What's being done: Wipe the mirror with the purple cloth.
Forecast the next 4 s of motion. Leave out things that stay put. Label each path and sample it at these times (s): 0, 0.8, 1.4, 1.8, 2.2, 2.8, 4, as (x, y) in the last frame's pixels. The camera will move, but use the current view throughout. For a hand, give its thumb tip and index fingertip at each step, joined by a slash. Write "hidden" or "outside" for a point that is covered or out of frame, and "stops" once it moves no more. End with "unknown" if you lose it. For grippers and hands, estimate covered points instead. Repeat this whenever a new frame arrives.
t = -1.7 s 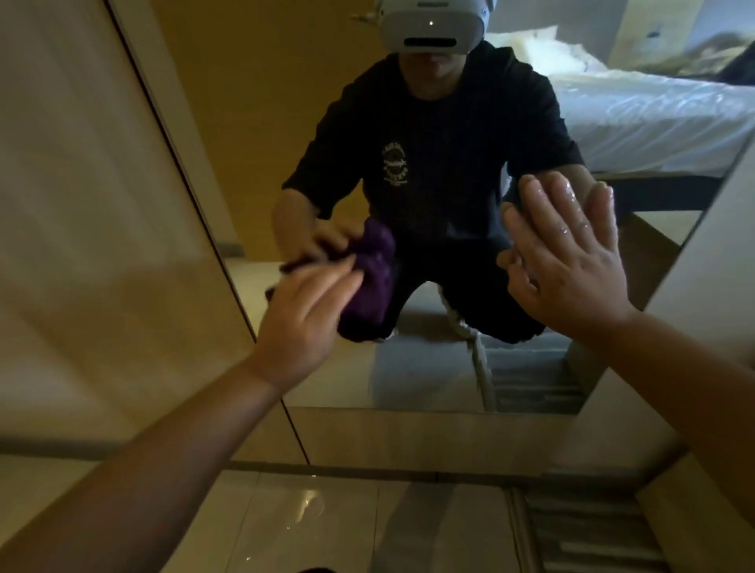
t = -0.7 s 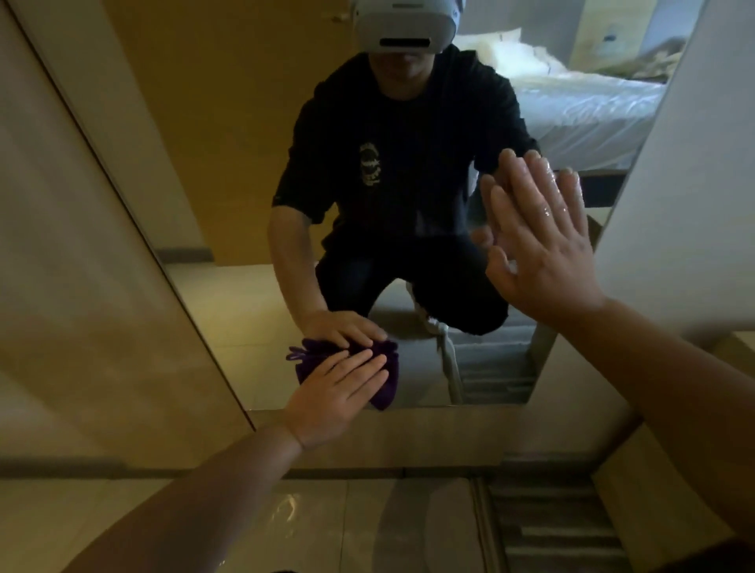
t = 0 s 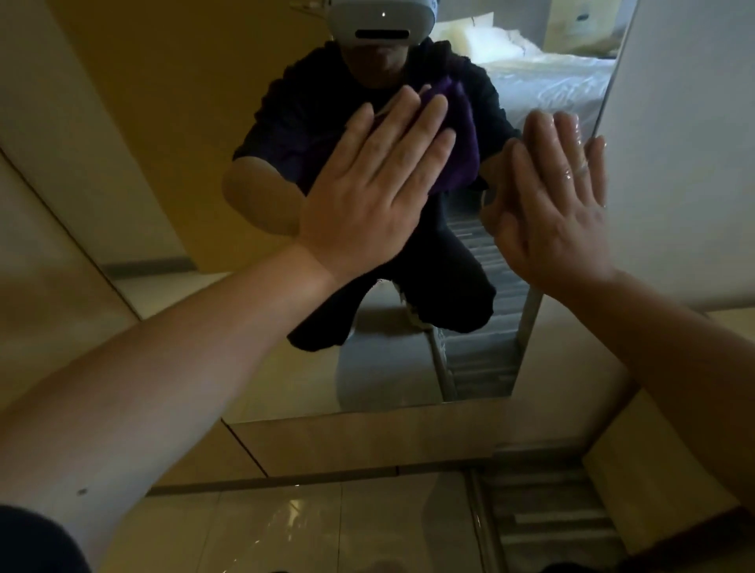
purple cloth: (410, 154) (391, 333) (524, 167) (469, 358) (432, 375) (261, 367) (357, 375)
left hand: (419, 170)/(440, 124) (411, 338)/(435, 320) (545, 185)/(575, 140) (478, 375)/(500, 352) (446, 377)/(464, 359) (274, 365)/(289, 351) (369, 378)/(385, 364)
right hand: (505, 194)/(523, 134) (562, 190)/(585, 122) (604, 180)/(651, 117) (603, 183)/(643, 120) (574, 215)/(616, 153) (402, 362)/(386, 327) (425, 353)/(412, 316)

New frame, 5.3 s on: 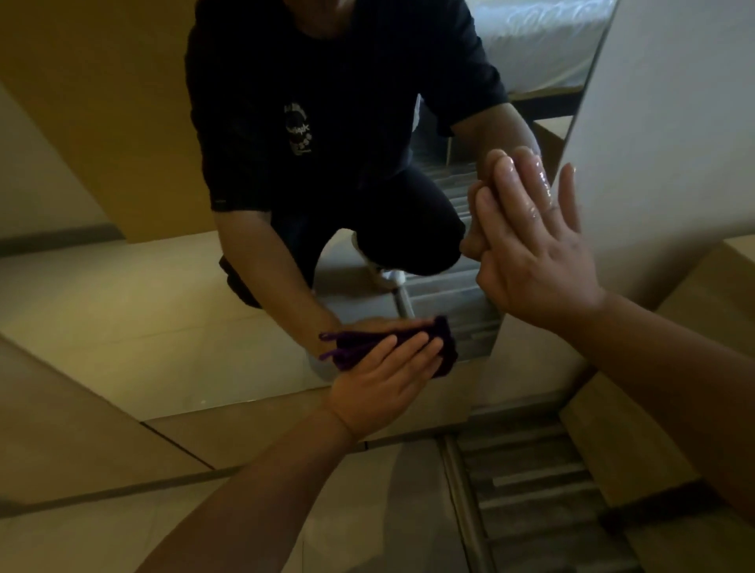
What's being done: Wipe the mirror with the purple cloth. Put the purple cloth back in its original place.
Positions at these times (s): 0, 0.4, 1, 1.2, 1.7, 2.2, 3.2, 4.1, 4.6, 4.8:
purple cloth: (395, 356) (360, 422) (481, 294) (444, 360) (321, 391) outside hidden hidden hidden hidden
left hand: (411, 367)/(436, 347) (372, 434)/(400, 410) (497, 312)/(524, 284) (449, 375)/(472, 354) (316, 408)/(330, 395) outside/(0, 471) unknown
right hand: (487, 230)/(487, 171) (494, 233)/(484, 175) (580, 222)/(617, 158) (587, 218)/(619, 157) (583, 227)/(619, 157) (448, 351)/(428, 304) unknown

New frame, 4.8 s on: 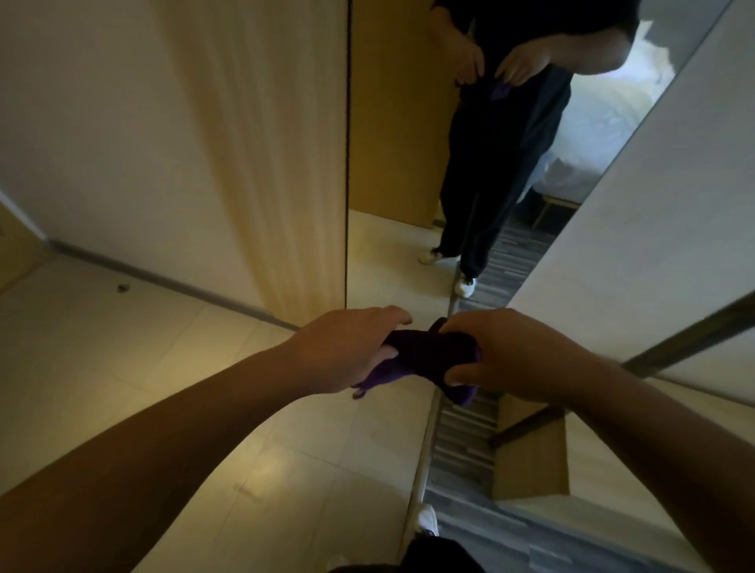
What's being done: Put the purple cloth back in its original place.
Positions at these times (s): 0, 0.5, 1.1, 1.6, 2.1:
purple cloth: (422, 358) (520, 390) (667, 473) (650, 453) (598, 462)
left hand: (401, 342)/(412, 312) (496, 378)/(506, 362) (641, 446)/(649, 445) (620, 432)/(626, 436) (566, 460)/(585, 452)
right hand: (441, 370)/(432, 338) (561, 395)/(547, 383) (706, 489)/(691, 475) (675, 468)/(667, 465) (607, 503)/(608, 480)

